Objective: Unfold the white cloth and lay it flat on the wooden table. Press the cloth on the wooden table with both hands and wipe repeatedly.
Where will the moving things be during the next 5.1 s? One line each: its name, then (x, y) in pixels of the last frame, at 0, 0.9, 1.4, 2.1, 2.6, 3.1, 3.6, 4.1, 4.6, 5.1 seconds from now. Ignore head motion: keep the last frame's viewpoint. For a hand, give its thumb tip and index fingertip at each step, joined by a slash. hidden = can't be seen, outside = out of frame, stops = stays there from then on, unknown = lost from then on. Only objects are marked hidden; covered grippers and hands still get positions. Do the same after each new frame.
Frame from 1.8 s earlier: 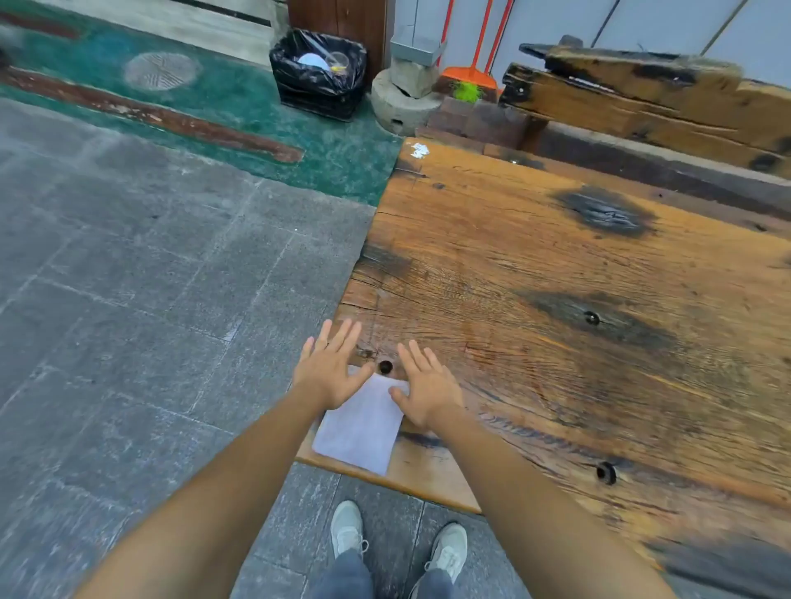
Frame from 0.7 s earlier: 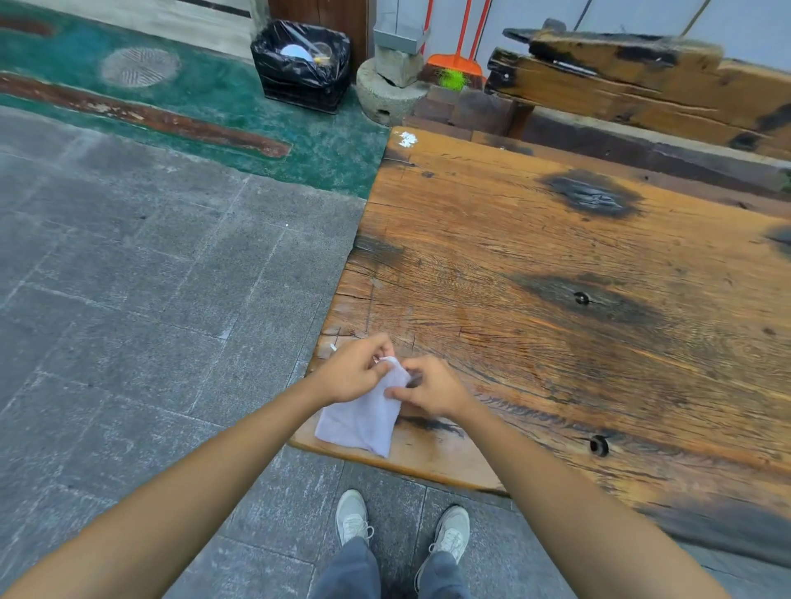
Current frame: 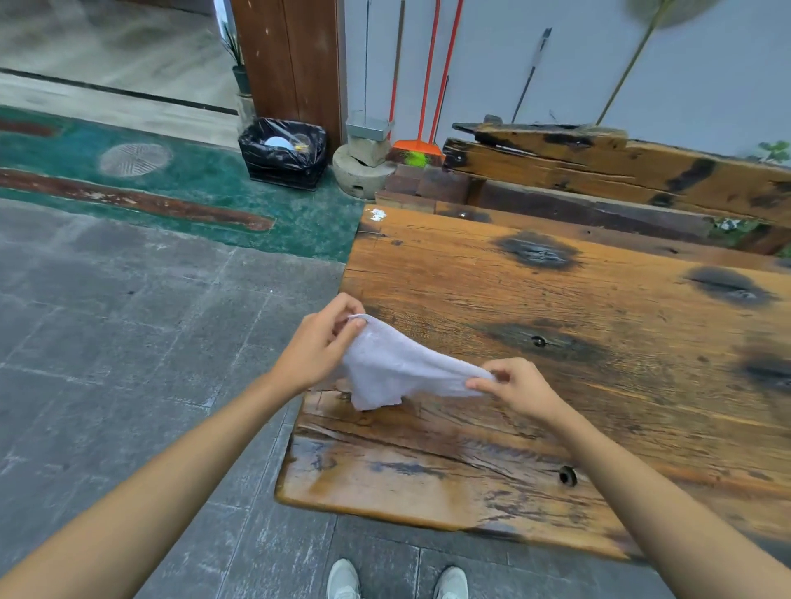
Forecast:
white cloth: (398, 364) (382, 438) (380, 400) (384, 406) (397, 344) (412, 264) (412, 236) (420, 253) (451, 311) (493, 411)
left hand: (364, 320)/(361, 324) (339, 362)/(334, 371) (334, 372)/(335, 354) (376, 407)/(370, 384) (391, 330)/(382, 311) (405, 250)/(398, 235) (408, 220)/(407, 208) (414, 239)/(411, 229) (448, 292)/(438, 282) (491, 396)/(475, 374)
right hand: (466, 383)/(491, 395) (449, 386)/(448, 398) (426, 382)/(437, 368) (391, 395)/(402, 390) (403, 328)/(421, 313) (417, 251)/(433, 238) (417, 220)/(422, 207) (421, 239)/(424, 225) (448, 297)/(452, 280) (489, 398)/(496, 373)

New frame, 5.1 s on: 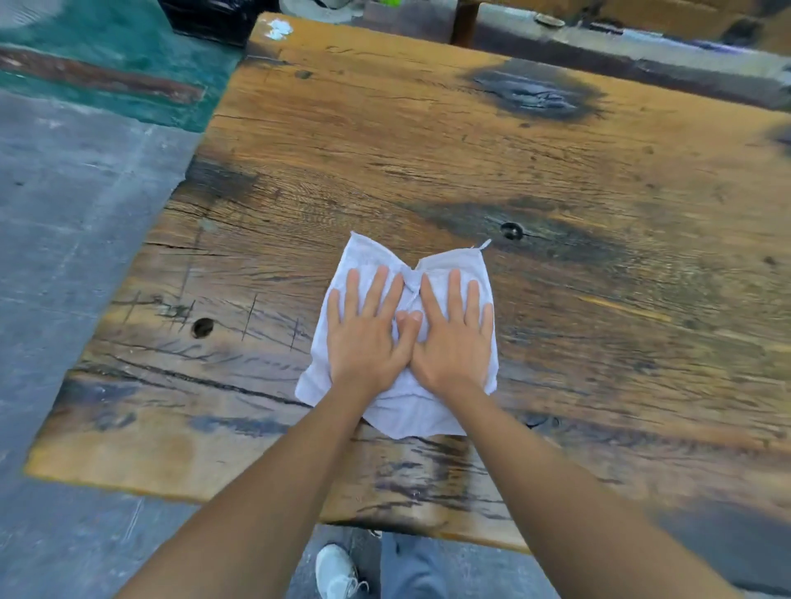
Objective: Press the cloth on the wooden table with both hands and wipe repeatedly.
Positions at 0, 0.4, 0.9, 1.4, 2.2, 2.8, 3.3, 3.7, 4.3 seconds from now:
white cloth: (405, 338) (414, 442) (417, 439) (423, 385) (450, 149) (454, 100) (462, 109) (490, 203) (591, 490)
left hand: (409, 315)/(394, 278) (398, 417)/(379, 370) (394, 405)/(375, 355) (403, 342)/(386, 298) (441, 106)/(431, 82) (454, 51)/(450, 35) (459, 81)/(458, 62) (486, 188)/(482, 160) (581, 472)/(556, 419)
right hand: (410, 316)/(430, 277) (419, 415)/(453, 373) (435, 402)/(462, 361) (438, 336)/(462, 300) (470, 112)/(482, 89) (476, 55)/(483, 39) (475, 86)/(482, 65) (503, 189)/(509, 162) (610, 473)/(627, 425)

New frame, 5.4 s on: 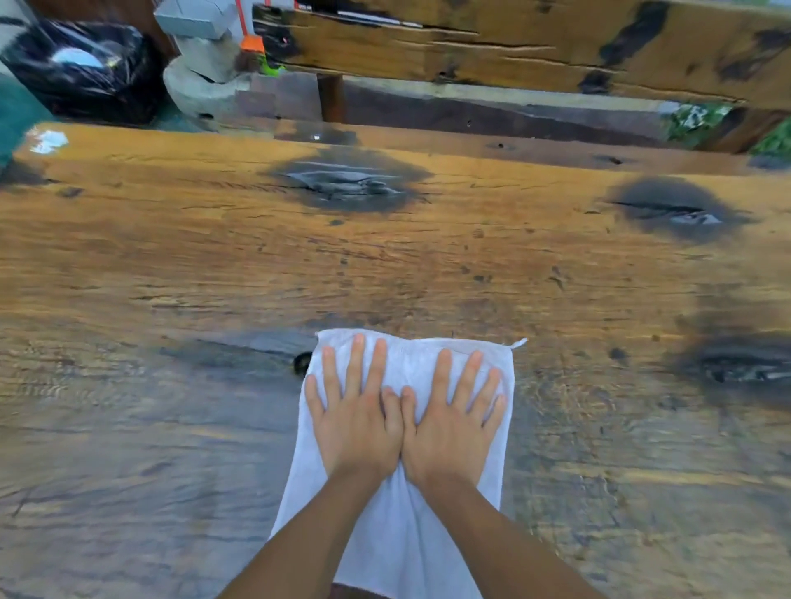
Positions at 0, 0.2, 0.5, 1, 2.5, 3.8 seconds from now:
white cloth: (402, 463) (407, 371) (413, 271) (416, 209) outside (559, 403)
left hand: (383, 390)/(374, 343) (392, 308)/(383, 270) (401, 215)/(390, 188) (412, 148)/(398, 130) (566, 595)/(528, 524) (539, 348)/(519, 309)
right hand: (412, 390)/(451, 355) (419, 310)/(454, 284) (422, 221)/(450, 199) (426, 152)/(442, 144) outside/(578, 528) (557, 350)/(582, 314)

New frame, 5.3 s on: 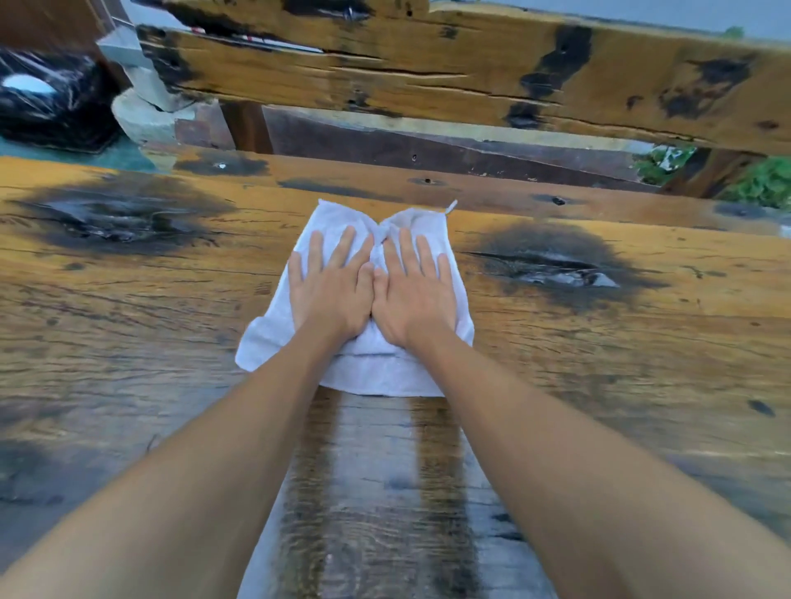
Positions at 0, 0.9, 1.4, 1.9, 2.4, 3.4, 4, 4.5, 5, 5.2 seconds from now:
white cloth: (368, 303) outside outside outside (563, 392) (550, 286) (712, 594) outside outside outside
left hand: (364, 264)/(366, 233) outside outside outside/(542, 529) (562, 321)/(520, 280) (559, 250)/(524, 220) (733, 579)/(668, 499) outside outside outside
right hand: (383, 268)/(392, 236) outside outside outside/(678, 557) (573, 322)/(595, 285) (567, 253)/(595, 216) (732, 570)/(742, 490) outside outside outside

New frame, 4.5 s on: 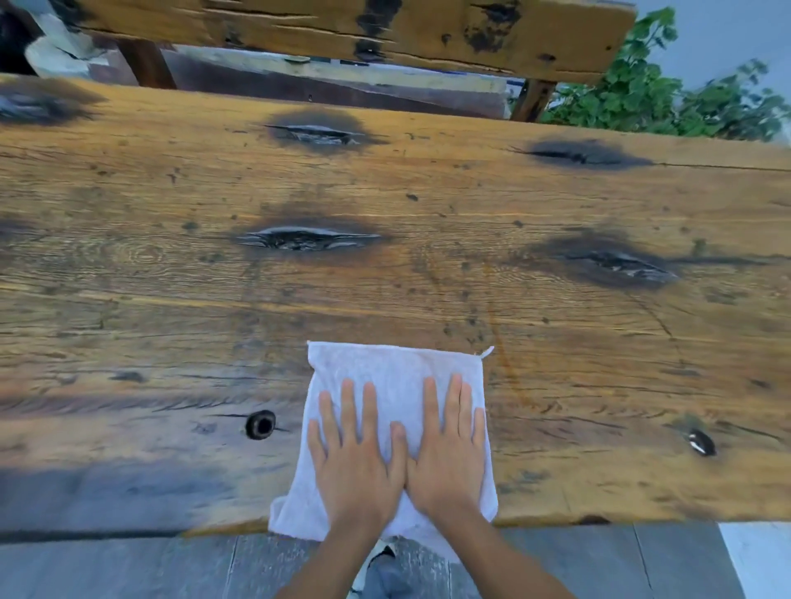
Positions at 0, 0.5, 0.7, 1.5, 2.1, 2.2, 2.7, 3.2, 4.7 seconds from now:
white cloth: (393, 445) (413, 463) (414, 448) (428, 245) (431, 165) (431, 164) (444, 171) (482, 274) (520, 290)
left hand: (394, 429)/(366, 390) (400, 442)/(387, 403) (401, 400)/(395, 366) (416, 203)/(412, 180) (427, 115)/(419, 113) (426, 115)/(419, 118) (453, 145)/(448, 132) (488, 253)/(474, 230) (505, 247)/(489, 222)
right hand: (405, 424)/(435, 380) (422, 439)/(461, 407) (428, 397)/(468, 375) (437, 201)/(467, 188) (442, 116)/(455, 115) (444, 115)/(450, 120) (451, 164)/(463, 129) (491, 257)/(500, 229) (521, 247)/(544, 223)

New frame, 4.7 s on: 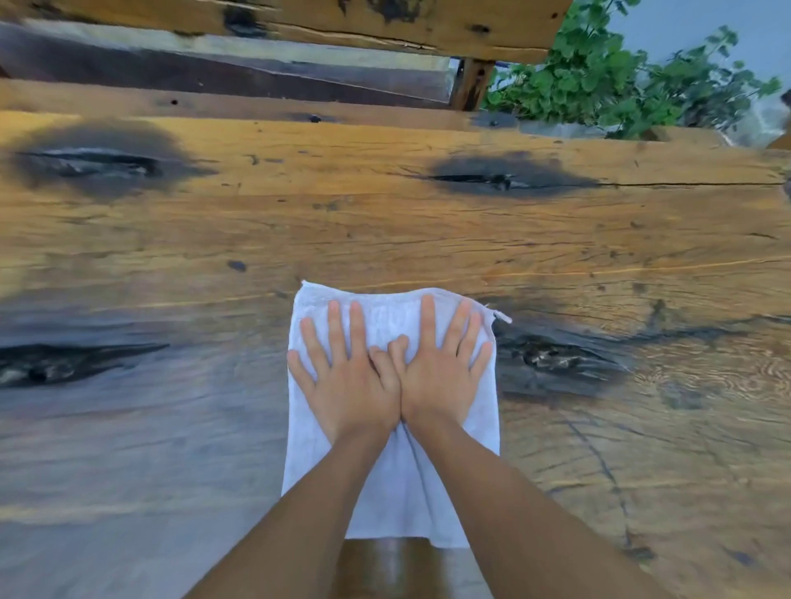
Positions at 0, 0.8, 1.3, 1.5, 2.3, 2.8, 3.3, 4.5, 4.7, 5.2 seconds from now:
white cloth: (393, 414) (392, 203) (397, 191) (409, 221) outside outside (611, 572) (519, 198) (516, 195) (544, 226)
left hand: (367, 350)/(346, 306) (379, 152)/(353, 131) (393, 153)/(367, 133) (409, 193)/(384, 169) outside/(525, 548) outside (578, 482)/(547, 430) (523, 140)/(497, 120) (522, 139)/(496, 120) (557, 194)/(530, 171)
right hand: (401, 336)/(434, 297) (397, 149)/(416, 129) (404, 159)/(418, 129) (413, 210)/(424, 164) outside/(603, 537) outside (609, 464)/(630, 419) (535, 142)/(546, 125) (534, 140)/(545, 123) (558, 201)/(568, 168)

